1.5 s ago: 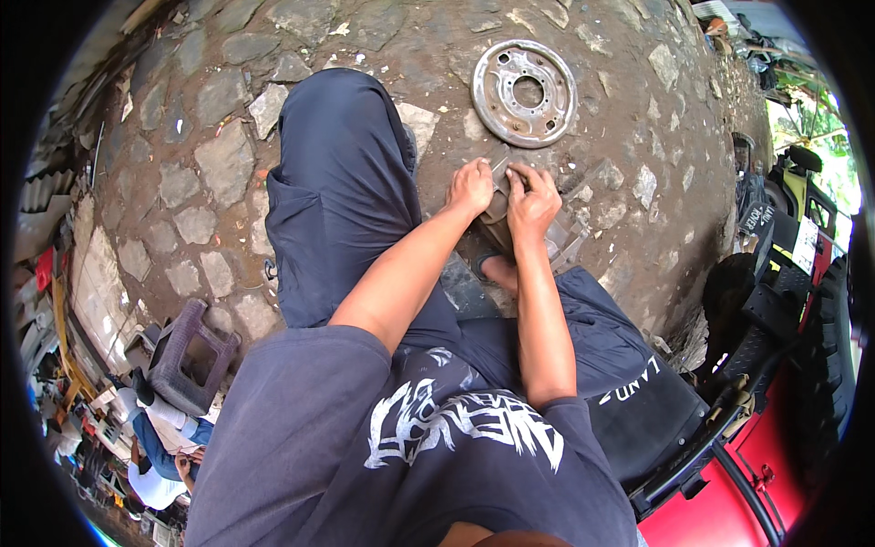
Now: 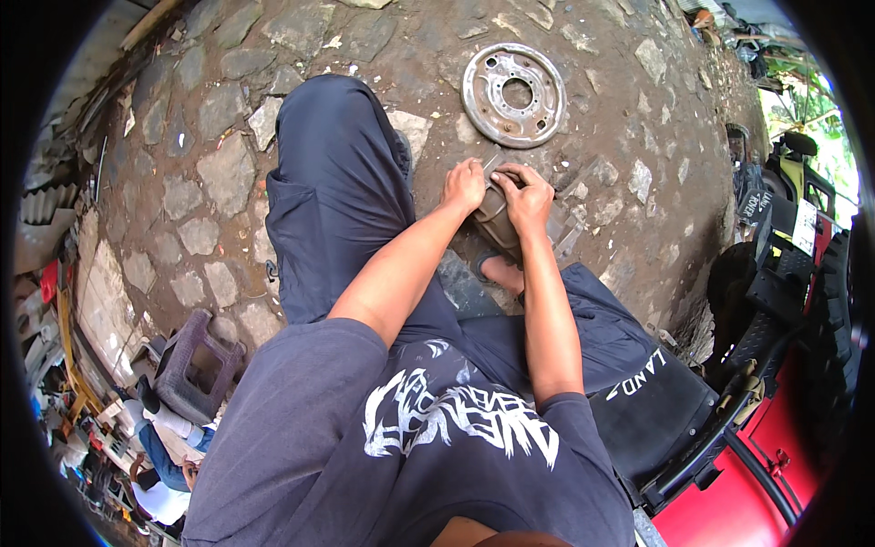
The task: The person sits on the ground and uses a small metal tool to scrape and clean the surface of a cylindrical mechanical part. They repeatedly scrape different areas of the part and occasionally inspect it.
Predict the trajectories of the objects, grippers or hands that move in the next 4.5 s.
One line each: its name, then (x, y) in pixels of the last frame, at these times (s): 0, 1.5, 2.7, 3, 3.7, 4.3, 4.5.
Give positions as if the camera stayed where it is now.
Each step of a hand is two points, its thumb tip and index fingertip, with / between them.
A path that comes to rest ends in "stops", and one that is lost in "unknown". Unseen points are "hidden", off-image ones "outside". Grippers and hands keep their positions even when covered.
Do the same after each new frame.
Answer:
ribbed cylindrical metal housing: (505, 226) (505, 216) (512, 218) (512, 216) (514, 216) (555, 230) (555, 230)
small flat brown scraping tool: (485, 175) (481, 171) (482, 175) (480, 172) (481, 168) (520, 194) (513, 215)
left hand: (474, 159)/(478, 161) (471, 159)/(475, 159) (470, 159)/(474, 160) (470, 156)/(473, 159) (468, 157)/(472, 159) (521, 192)/(513, 173) (513, 222)/(508, 208)
right hand: (500, 174)/(507, 167) (495, 170)/(510, 159) (496, 173)/(505, 169) (494, 168)/(503, 161) (499, 163)/(511, 161) (534, 211)/(541, 208) (515, 219)/(523, 218)

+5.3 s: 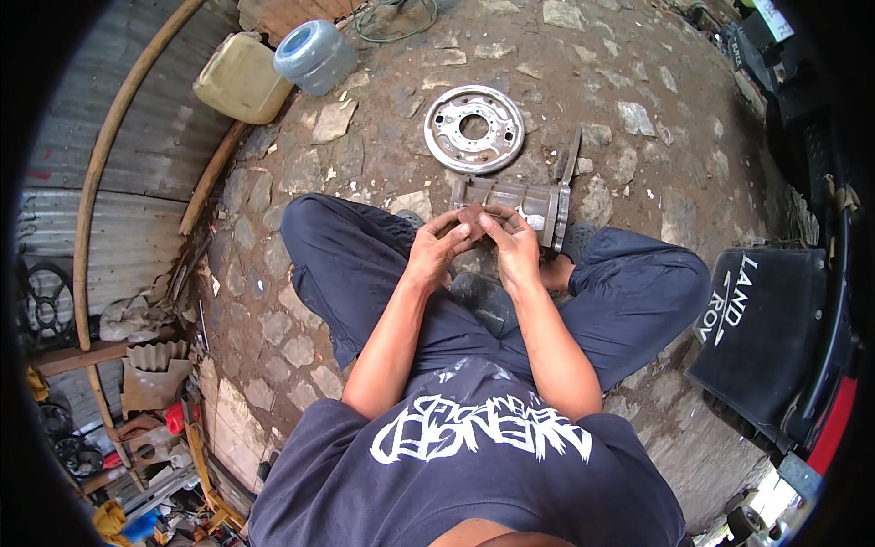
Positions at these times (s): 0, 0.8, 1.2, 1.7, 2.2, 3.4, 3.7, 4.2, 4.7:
small flat brown scraping tool: (472, 219) (450, 167) (468, 188) (464, 175) (470, 184) stops
left hand: (466, 224)/(469, 212) (452, 172)/(448, 162) (474, 196)/(467, 187) (475, 175)/(467, 172) (484, 193)/(465, 186) (483, 191)/(467, 185) (485, 184)/(470, 183) (476, 181)/(466, 184) (488, 187)/(472, 179)
right hand: (482, 217)/(485, 207) (535, 175)/(551, 167) (531, 175)/(548, 173) (528, 175)/(544, 180) stops

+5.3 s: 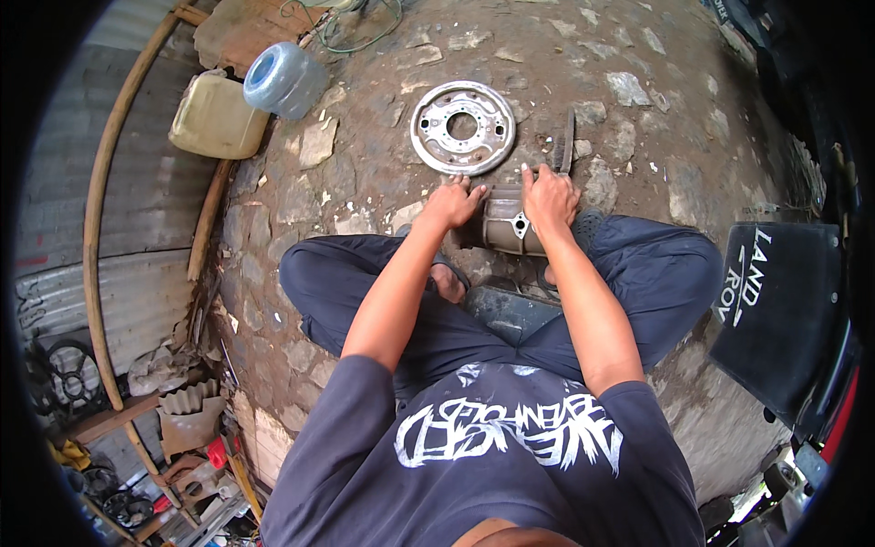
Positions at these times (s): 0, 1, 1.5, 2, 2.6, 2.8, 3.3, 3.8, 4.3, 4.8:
small flat brown scraping tool: (469, 185) (462, 190) (459, 188) (460, 186) (450, 178) (452, 173) (466, 184) (455, 195) (442, 209) (427, 225)
left hand: (481, 189)/(466, 180) (469, 202)/(462, 178) (464, 194)/(459, 189) (461, 190)/(459, 188) (458, 179)/(452, 171) (457, 176)/(452, 168) (474, 185)/(458, 195) (469, 178)/(460, 184) (472, 178)/(464, 177) (419, 208)/(433, 219)

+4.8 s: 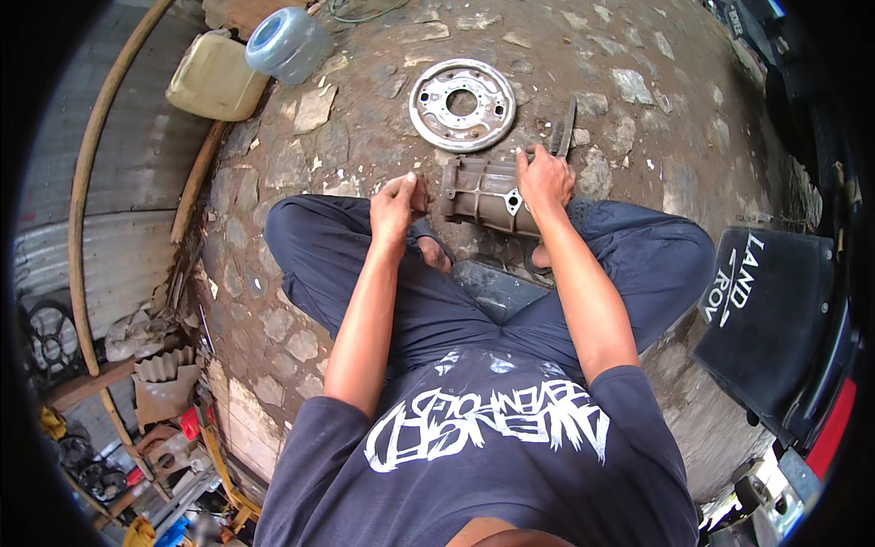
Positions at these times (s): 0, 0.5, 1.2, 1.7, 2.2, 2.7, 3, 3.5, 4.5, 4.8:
small flat brown scraping tool: (418, 193) (437, 198) (434, 201) (447, 204) (441, 201) (438, 197) (440, 194) (448, 204) (439, 190) (446, 201)
left hand: (412, 175)/(425, 188) (448, 196)/(441, 196) (443, 198)/(438, 201) (455, 204)/(447, 205) (449, 199)/(440, 202) (448, 191)/(440, 198) (449, 195)/(438, 199) (454, 199)/(444, 203) (448, 189)/(442, 182) (454, 196)/(446, 196)

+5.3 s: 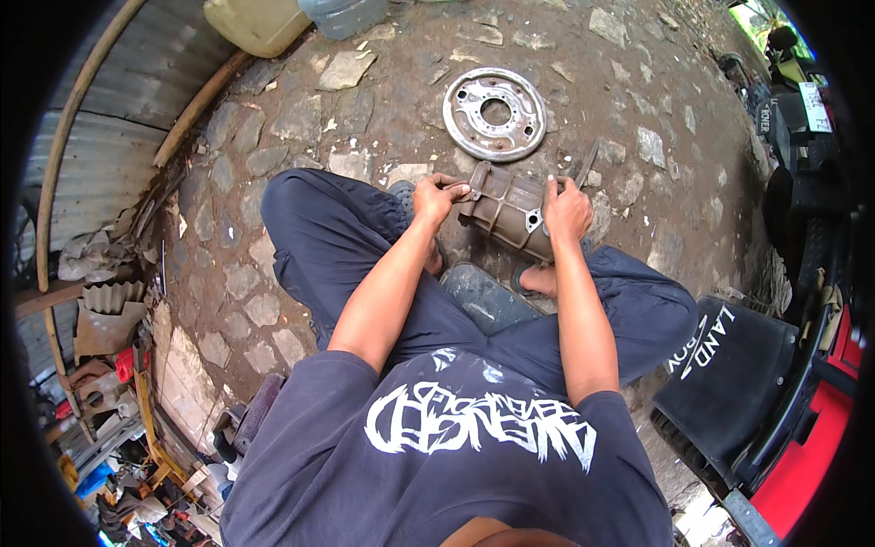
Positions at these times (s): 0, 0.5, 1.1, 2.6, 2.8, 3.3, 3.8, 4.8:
small flat brown scraping tool: (455, 185) (455, 180) (486, 185) (468, 206) (467, 201) (480, 201) stops
left hand: (468, 188)/(460, 187) (466, 184)/(458, 182) (496, 189)/(495, 180) (474, 210)/(472, 205) (472, 204)/(463, 196) (491, 213)/(481, 195) stops
right hand: (550, 179)/(560, 183) (548, 182)/(558, 188) (539, 184)/(549, 176) (535, 201)/(541, 191) (519, 186)/(522, 174) (490, 188)/(490, 181) (488, 192)/(486, 185) (483, 189)/(481, 183)

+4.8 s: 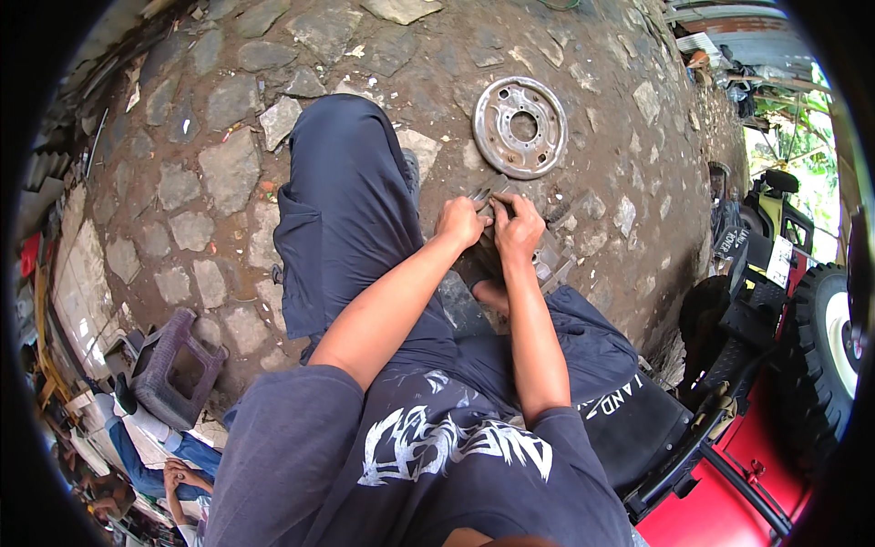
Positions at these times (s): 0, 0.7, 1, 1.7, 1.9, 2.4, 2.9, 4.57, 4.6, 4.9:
small flat brown scraping tool: (483, 205) (480, 202) (480, 201) (480, 202) (479, 208) (478, 204) (472, 206) (456, 192) stops
left hand: (488, 221)/(480, 203) (489, 220)/(481, 201) (489, 217)/(478, 200) (490, 218)/(479, 203) (487, 220)/(477, 204) (488, 222)/(476, 204) (483, 220)/(468, 201) (462, 195)/(455, 177) stops
right hand: (498, 203)/(500, 197) (494, 199)/(495, 193) (493, 199)/(496, 195) (491, 199)/(494, 194) (494, 213)/(495, 207) (497, 200)/(500, 197) (544, 223)/(548, 223) (502, 237)/(515, 220) (503, 237)/(515, 220) (498, 231)/(506, 214)

